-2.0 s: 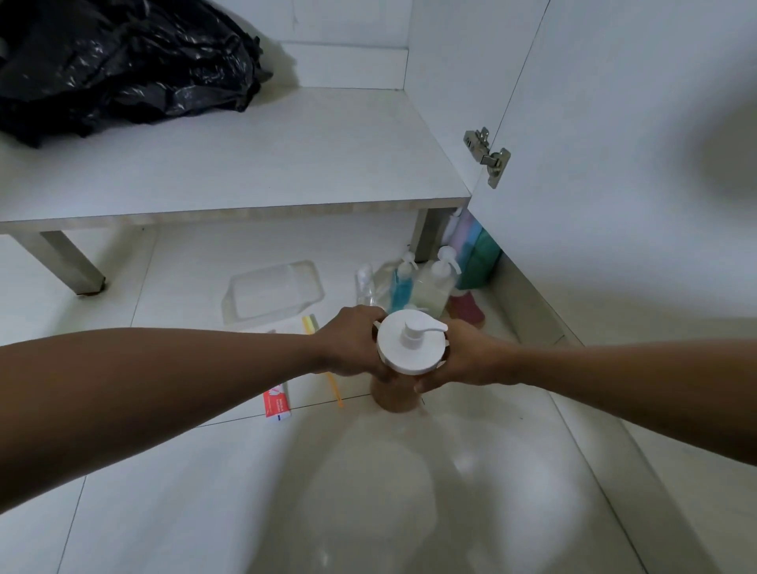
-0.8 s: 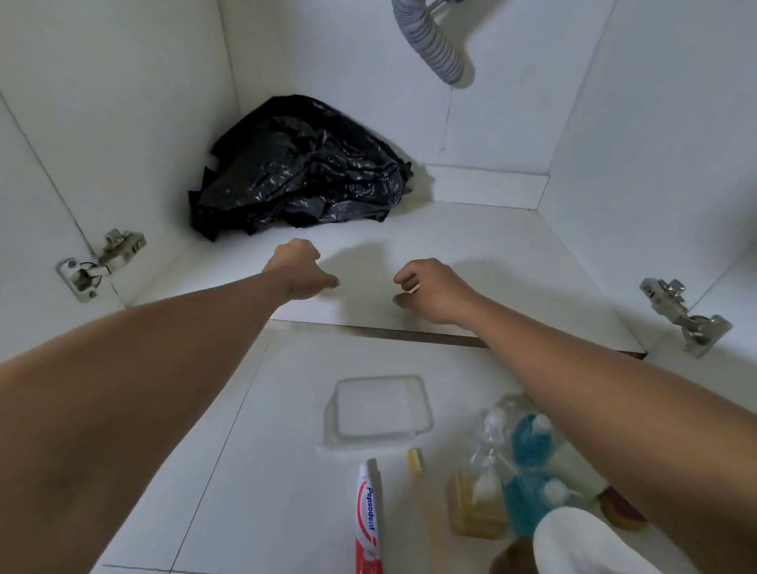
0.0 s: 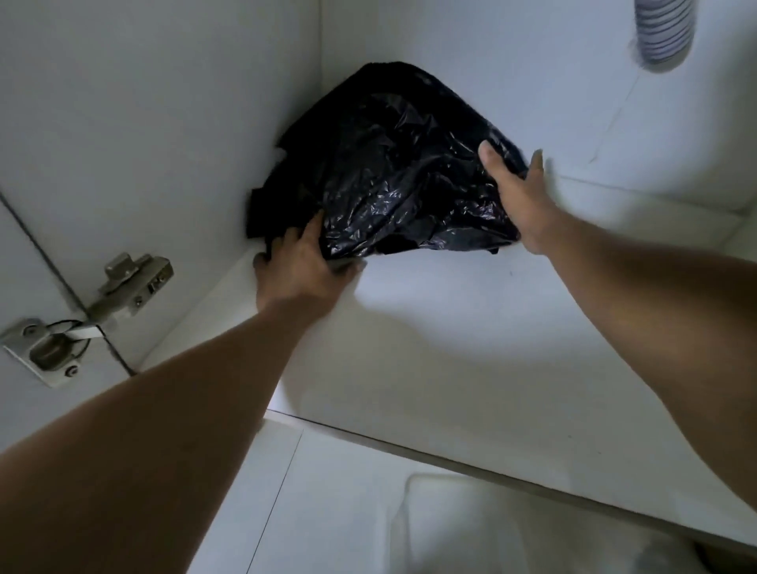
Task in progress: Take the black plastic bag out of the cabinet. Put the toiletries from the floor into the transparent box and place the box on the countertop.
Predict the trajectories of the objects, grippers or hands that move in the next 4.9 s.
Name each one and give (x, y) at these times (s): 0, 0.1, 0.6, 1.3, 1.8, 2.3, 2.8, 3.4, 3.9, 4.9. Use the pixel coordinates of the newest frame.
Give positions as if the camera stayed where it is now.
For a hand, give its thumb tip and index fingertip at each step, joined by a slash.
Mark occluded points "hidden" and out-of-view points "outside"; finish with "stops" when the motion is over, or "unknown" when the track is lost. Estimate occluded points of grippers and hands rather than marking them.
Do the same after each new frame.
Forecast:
black plastic bag: (384, 166) (376, 159) (340, 184) (255, 408) outside outside outside outside stops
transparent plastic box: (461, 527) (461, 527) (461, 527) (461, 527) (461, 527) (461, 527) (461, 527) (461, 527) (461, 527) outside
left hand: (363, 260)/(320, 207) (361, 258)/(329, 217) (373, 295)/(351, 283) (158, 457)/outside outside outside outside outside outside outside
right hand: (480, 140)/(538, 153) (438, 138)/(479, 159) (346, 245)/(358, 252) (247, 501)/(266, 482) outside outside outside outside outside outside

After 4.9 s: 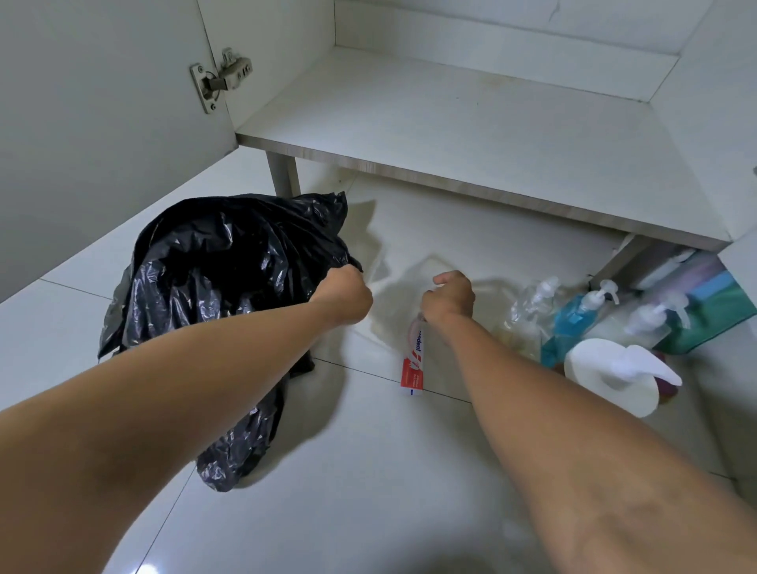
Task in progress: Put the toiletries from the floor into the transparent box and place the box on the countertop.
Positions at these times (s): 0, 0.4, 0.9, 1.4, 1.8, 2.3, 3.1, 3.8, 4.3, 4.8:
transparent plastic box: (400, 305) (361, 366) (364, 379) (364, 374) (360, 373) (363, 383) (363, 383) (363, 383) (363, 383) (354, 376)
red and white toothpaste tube: (414, 355) (414, 355) (414, 355) (414, 357) (441, 348) (442, 336) (453, 340) (363, 353) (365, 362) hidden
yellow toothbrush: (462, 327) (462, 327) (462, 327) (462, 327) (462, 327) (439, 384) (435, 316) (345, 340) (349, 349) hidden
left hand: (353, 290)/(351, 293) (319, 354)/(319, 360) (370, 332)/(361, 313) (359, 326)/(354, 298) (353, 327)/(349, 297) (425, 333)/(424, 312) (440, 310)/(442, 300) (353, 331)/(341, 322) (356, 331)/(338, 313) (342, 334)/(338, 313)
right hand: (430, 295)/(432, 279) (402, 347)/(400, 340) (428, 337)/(428, 338) (409, 350)/(422, 338) (444, 336)/(457, 326) (439, 325)/(448, 324) (448, 329)/(458, 328) (373, 344)/(374, 339) (373, 337)/(380, 335) (396, 324)/(404, 318)

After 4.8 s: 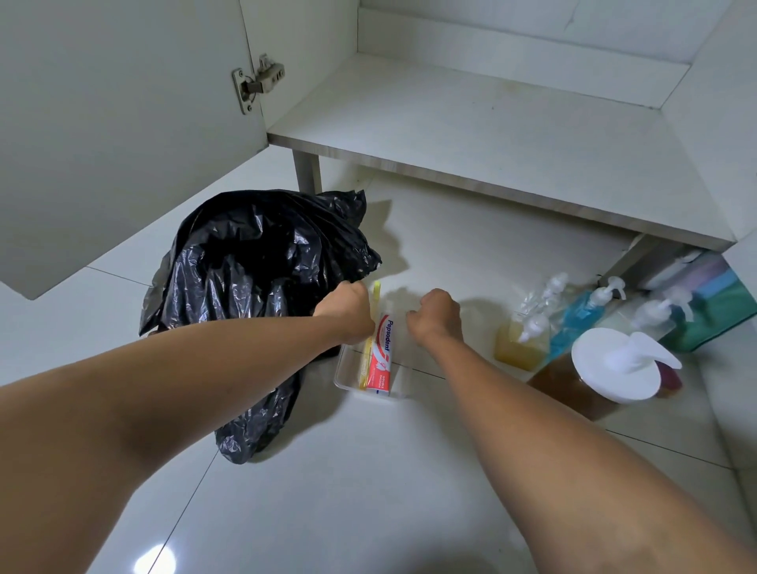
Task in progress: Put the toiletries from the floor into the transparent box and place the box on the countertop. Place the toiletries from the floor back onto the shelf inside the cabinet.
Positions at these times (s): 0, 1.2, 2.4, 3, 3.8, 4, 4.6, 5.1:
transparent plastic box: (374, 359) hidden hidden hidden outside outside outside hidden

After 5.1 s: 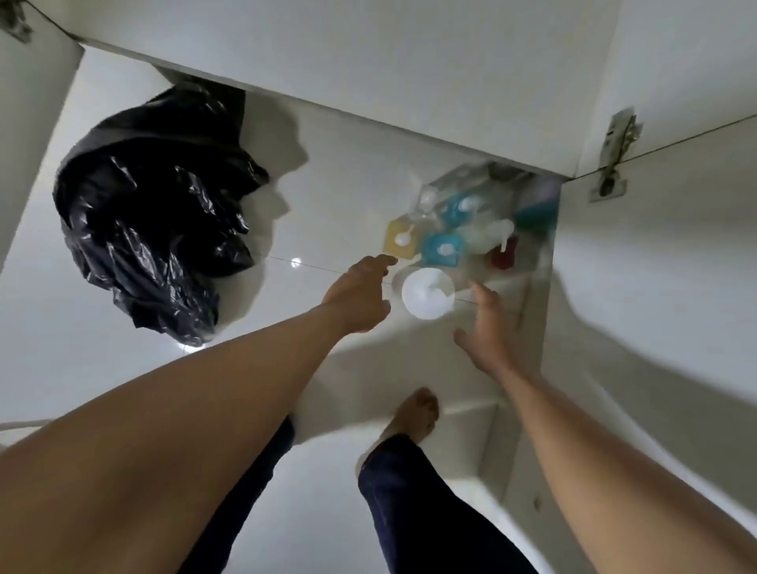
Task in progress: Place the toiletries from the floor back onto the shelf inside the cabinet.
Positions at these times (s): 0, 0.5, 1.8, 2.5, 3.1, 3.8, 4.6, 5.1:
large pump bottle of amber liquid: (426, 292) (425, 291) (576, 6) outside outside outside outside outside
left hand: (386, 302)/(391, 260) (408, 322)/(420, 280) outside outside outside outside outside (459, 125)/(445, 103)
right hand: (448, 333)/(470, 285) (428, 323)/(429, 278) (551, 16)/outside outside outside outside outside (496, 152)/(510, 165)

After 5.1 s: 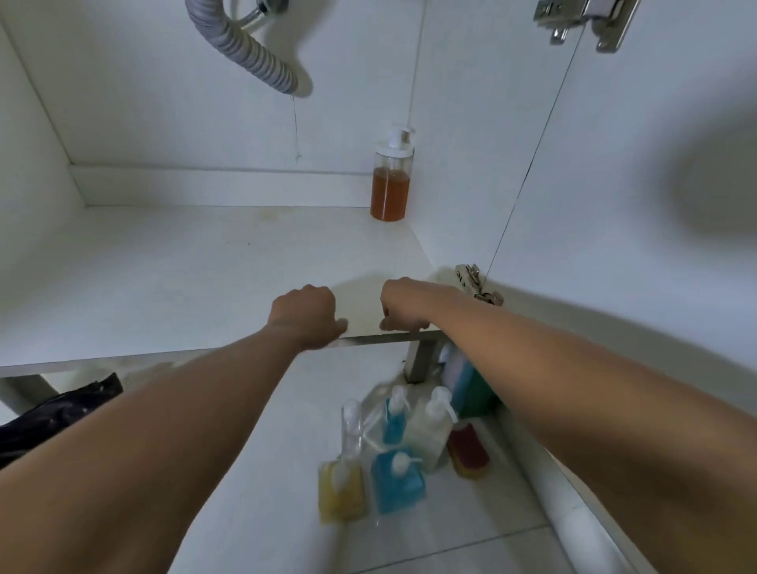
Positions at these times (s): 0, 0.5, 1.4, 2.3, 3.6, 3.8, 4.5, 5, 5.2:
whitish translucent pump bottle: (431, 428) (431, 428) (432, 439) (433, 436) (410, 285) (406, 283) (405, 269) (404, 244) (402, 221)
square blue pump bottle: (397, 478) (397, 478) (397, 478) (406, 478) (350, 302) (352, 299) (354, 297) (357, 273) (358, 258)
left hand: (343, 317)/(325, 310) (385, 418)/(371, 388) (402, 426)/(390, 387) (413, 496)/(396, 450) (349, 315)/(335, 279) (345, 310)/(332, 274) (380, 314)/(343, 283) (382, 293)/(349, 266) (381, 274)/(350, 251)
right hand: (386, 322)/(401, 322) (410, 424)/(419, 402) (417, 442)/(417, 391) (417, 439)/(417, 397) (391, 273)/(416, 234) (388, 272)/(412, 229) (379, 255)/(425, 222) (389, 250)/(429, 216) (385, 232)/(423, 204)

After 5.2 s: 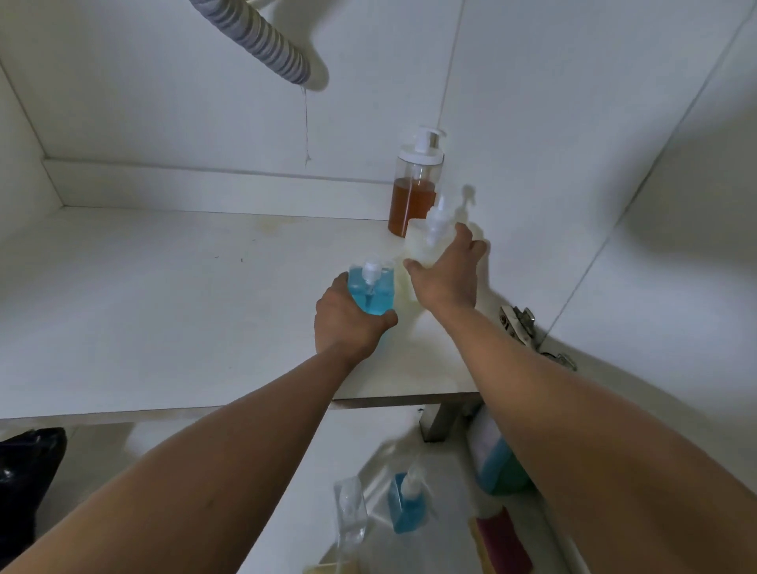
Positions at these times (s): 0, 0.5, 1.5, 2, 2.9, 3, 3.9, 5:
whitish translucent pump bottle: (428, 243) (424, 223) (420, 211) (425, 205) stops
square blue pump bottle: (371, 289) (366, 270) (366, 268) (381, 279) (424, 264) (424, 262) (432, 251) (432, 251)
small clear pump bottle: (349, 509) (349, 509) (349, 509) (349, 509) (349, 509) (349, 509) (349, 509) (351, 488)
left hand: (400, 310)/(362, 278) (388, 280)/(356, 258) (388, 283)/(356, 260) (378, 291)/(364, 266) (379, 297)/(367, 277) (379, 297)/(367, 277) (350, 331)/(353, 339) (347, 528)/(347, 462)
right hand: (408, 256)/(457, 222) (405, 234)/(439, 212) (417, 207)/(422, 194) (361, 260)/(388, 248) (424, 260)/(425, 233) (428, 248)/(428, 231) (418, 325)/(409, 304) outside/(331, 522)

